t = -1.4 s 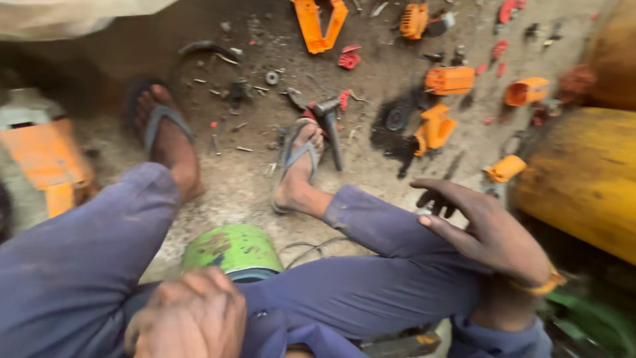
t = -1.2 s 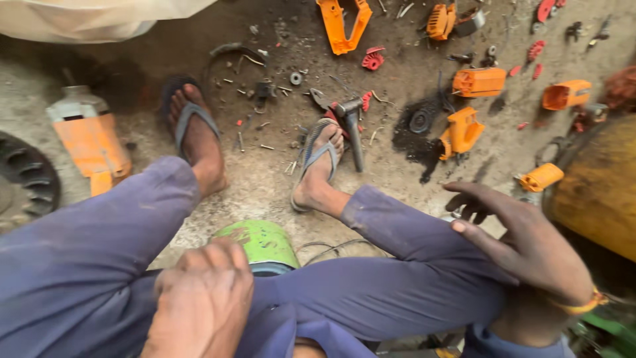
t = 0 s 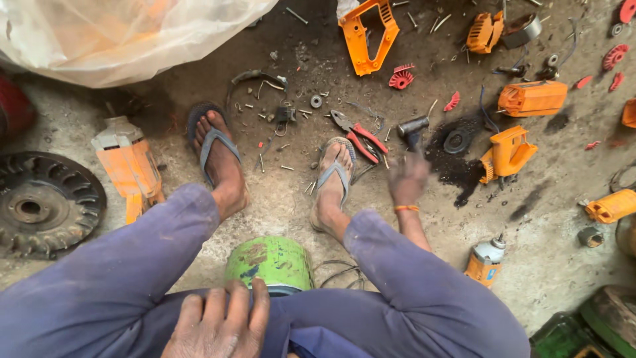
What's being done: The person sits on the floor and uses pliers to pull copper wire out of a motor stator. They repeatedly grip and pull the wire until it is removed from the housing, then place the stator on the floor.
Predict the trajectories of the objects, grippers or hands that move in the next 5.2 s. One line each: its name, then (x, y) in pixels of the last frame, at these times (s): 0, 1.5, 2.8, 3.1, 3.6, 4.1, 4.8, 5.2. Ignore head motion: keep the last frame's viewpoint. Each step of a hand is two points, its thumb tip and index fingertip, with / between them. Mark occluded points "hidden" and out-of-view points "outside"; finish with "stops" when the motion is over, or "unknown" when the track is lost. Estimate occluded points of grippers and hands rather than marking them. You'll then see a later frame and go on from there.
red-handled pliers: (360, 135) (360, 135) (360, 135) (360, 135) (360, 135) (357, 131) (326, 157) (326, 157)
motor stator with copper wire: (521, 30) (521, 30) (433, 97) (437, 97) (263, 125) (270, 100) (317, 69) (312, 64)
motor stator with copper wire: hidden (319, 120) (360, 80) (432, 4) stops
left hand: (250, 316)/(256, 277) (234, 287)/(239, 235) (303, 97)/(312, 114) (290, 111)/(300, 126) (271, 99)/(288, 109) (264, 62)/(296, 98) (272, 112)/(264, 110) (267, 113)/(263, 119)
right hand: (385, 153)/(404, 139) (312, 134)/(329, 96) (411, 105)/(438, 62) (444, 82)/(446, 76) (370, 134)/(382, 122) (350, 145)/(375, 131) (302, 100)/(332, 59) (296, 76)/(311, 27)

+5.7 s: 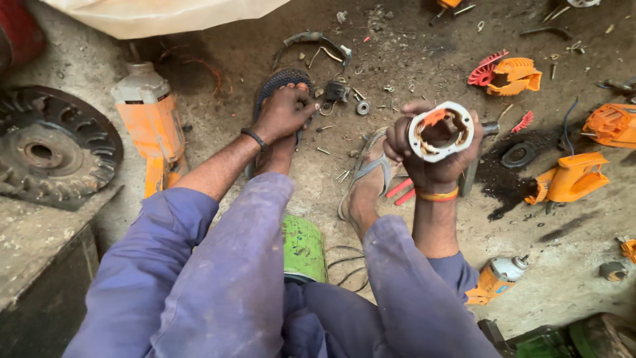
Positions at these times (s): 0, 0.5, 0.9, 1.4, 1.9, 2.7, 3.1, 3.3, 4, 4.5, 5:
red-handled pliers: (402, 189) (402, 189) (402, 189) (402, 189) (435, 183) outside hidden hidden hidden outside outside
motor stator with copper wire: (440, 131) (448, 154) (462, 154) (393, 145) (389, 124) (185, 335) hidden outside outside outside outside
left hand: (332, 100)/(324, 105) (331, 100)/(323, 105) (330, 102)/(321, 101) (333, 103)/(322, 106) (392, 147)/(419, 98) (183, 353)/(225, 301) unknown
right hand: (482, 113)/(408, 115) (506, 133)/(417, 134) (476, 152)/(448, 128) (375, 148)/(408, 123) (409, 165)/(430, 172) outside outside outside outside/(399, 333) outside/(555, 351) outside

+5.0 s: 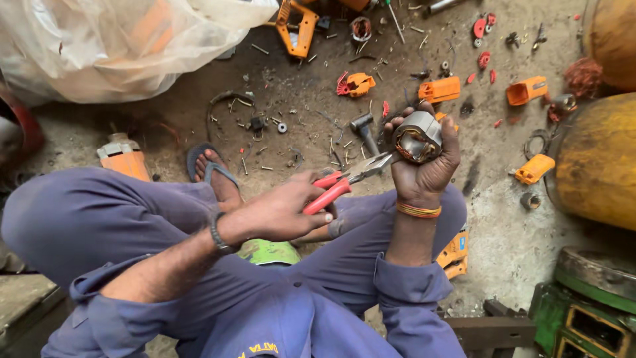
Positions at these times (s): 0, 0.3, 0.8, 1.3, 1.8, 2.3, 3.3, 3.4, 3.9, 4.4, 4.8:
red-handled pliers: (343, 182) (352, 186) (355, 187) (362, 177) (350, 183) (361, 200) (362, 196) (354, 182) (343, 165) (353, 191) (344, 174)
motor stator with copper wire: (417, 137) (412, 142) (410, 147) (419, 134) (417, 136) (402, 154) (433, 157) (433, 156) (418, 149) stops
left hand: (330, 222)/(335, 204) (342, 227)/(346, 222) (344, 230)/(349, 232) (358, 208)/(340, 186) (320, 221)/(333, 195) (336, 235)/(345, 209) (336, 231)/(346, 214) (326, 210)/(334, 193) (310, 189)/(313, 168) (327, 227)/(331, 213) (310, 198)/(314, 173)
right hand: (452, 123)/(427, 105) (432, 139)/(427, 108) (420, 149)/(425, 113) (437, 136)/(447, 91) (457, 131)/(433, 95) (474, 136)/(429, 139) (459, 141)/(448, 133) (434, 142)/(435, 132) (426, 132)/(425, 124) (434, 136)/(431, 126) (425, 136)/(426, 125)

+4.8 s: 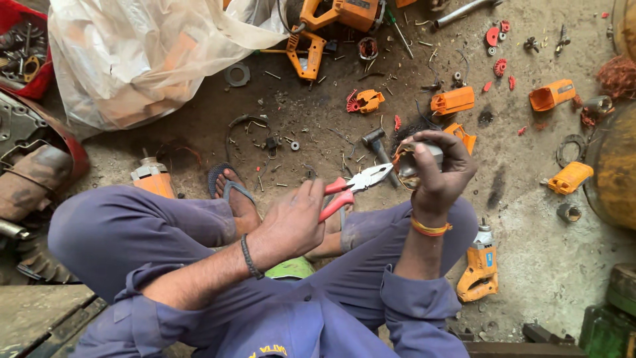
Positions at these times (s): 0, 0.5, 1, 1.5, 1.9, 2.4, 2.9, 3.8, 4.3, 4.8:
red-handled pliers: (346, 188) (349, 198) (343, 207) (347, 212) (345, 199) (347, 192) (345, 195) (302, 177) (332, 182) (327, 171)
motor stator with copper wire: (417, 163) (420, 165) (398, 177) (394, 177) (400, 166) (391, 149) (394, 146) (367, 146) (376, 146) (358, 142)
left hand: (317, 212)/(320, 188) (338, 225)/(350, 180) (335, 234)/(347, 219) (333, 232)/(345, 233) (335, 228)/(347, 208) (345, 212)/(337, 197) (345, 215)/(349, 199) (301, 196)/(293, 189) (323, 214)/(329, 212) (320, 200)/(319, 202)
right hand: (424, 147)/(424, 136) (440, 139)/(422, 136) (406, 148)/(384, 150) (395, 157)/(380, 161) (402, 161)/(395, 123) (419, 130)/(383, 127) (421, 135)/(387, 123) (369, 140)/(361, 130) (391, 137)/(375, 131) (379, 131)/(354, 124)

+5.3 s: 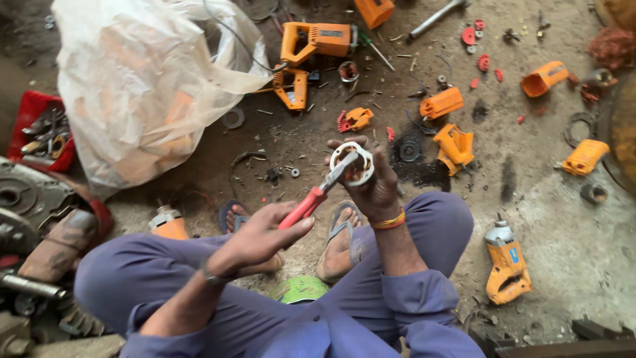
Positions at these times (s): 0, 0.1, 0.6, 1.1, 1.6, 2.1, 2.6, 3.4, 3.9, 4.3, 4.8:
red-handled pliers: (316, 197) (319, 206) (312, 205) (305, 211) (316, 199) (331, 181) (363, 164) (414, 174) (453, 182) (457, 187) (441, 146)
motor stator with copper wire: (352, 164) (359, 176) (347, 175) (338, 188) (332, 181) (339, 165) (350, 151) hidden hidden hidden hidden
large orange power drill: (168, 225) (168, 225) (168, 225) (168, 225) (168, 225) (168, 225) (168, 225) (168, 225) (172, 237) (167, 240) (125, 168)
left hand: (311, 225)/(301, 235) (307, 234)/(297, 238) (321, 224)/(307, 222) (301, 242)/(302, 244) (335, 214)/(329, 222) (343, 203)/(330, 204) (390, 197)/(378, 190) (423, 185)/(408, 172) (194, 265)/(175, 271) (178, 263)/(184, 256) (146, 261)/(145, 233)
right hand: (385, 149)/(349, 143) (389, 161)/(351, 150) (351, 157)/(339, 153) (354, 204)/(310, 155) (353, 161)/(321, 164) (366, 148)/(330, 146) (362, 143)/(338, 137) (383, 131)/(357, 134) (403, 137)/(376, 139) (426, 144)/(399, 146) (452, 130)/(425, 131)

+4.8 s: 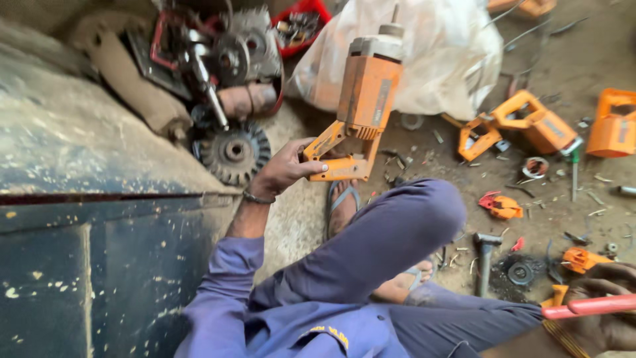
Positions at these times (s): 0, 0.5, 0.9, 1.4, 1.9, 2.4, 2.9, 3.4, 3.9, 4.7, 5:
red-handled pliers: (601, 305) (629, 321) outside (627, 319) (570, 271) (524, 261) (502, 256) (489, 258) (504, 248) (500, 271) (497, 264)
motor stator with copper wire: hidden outside outside outside (613, 278) (559, 275) (580, 278) (549, 280) (539, 257) (556, 264) (544, 252)
large orange power drill: (365, 99) (563, 79) (485, 170) (405, 161) (362, 145) stops
left hand: (325, 168)/(335, 149) (449, 170)/(468, 161) (440, 201)/(433, 189) (376, 169)/(378, 158) (384, 153)/(384, 142) (504, 296)/(498, 272) (478, 273)/(470, 274) (469, 271)/(451, 269) (499, 267)/(480, 268) (491, 281)/(487, 269) (490, 278)/(476, 266)
right hand: (629, 304)/(596, 280) outside outside outside (632, 296)/(605, 275) (586, 289)/(588, 260) (565, 292)/(601, 238) (519, 288)/(565, 236) (580, 269)/(546, 229) (566, 262)/(567, 241) (578, 256)/(555, 238)

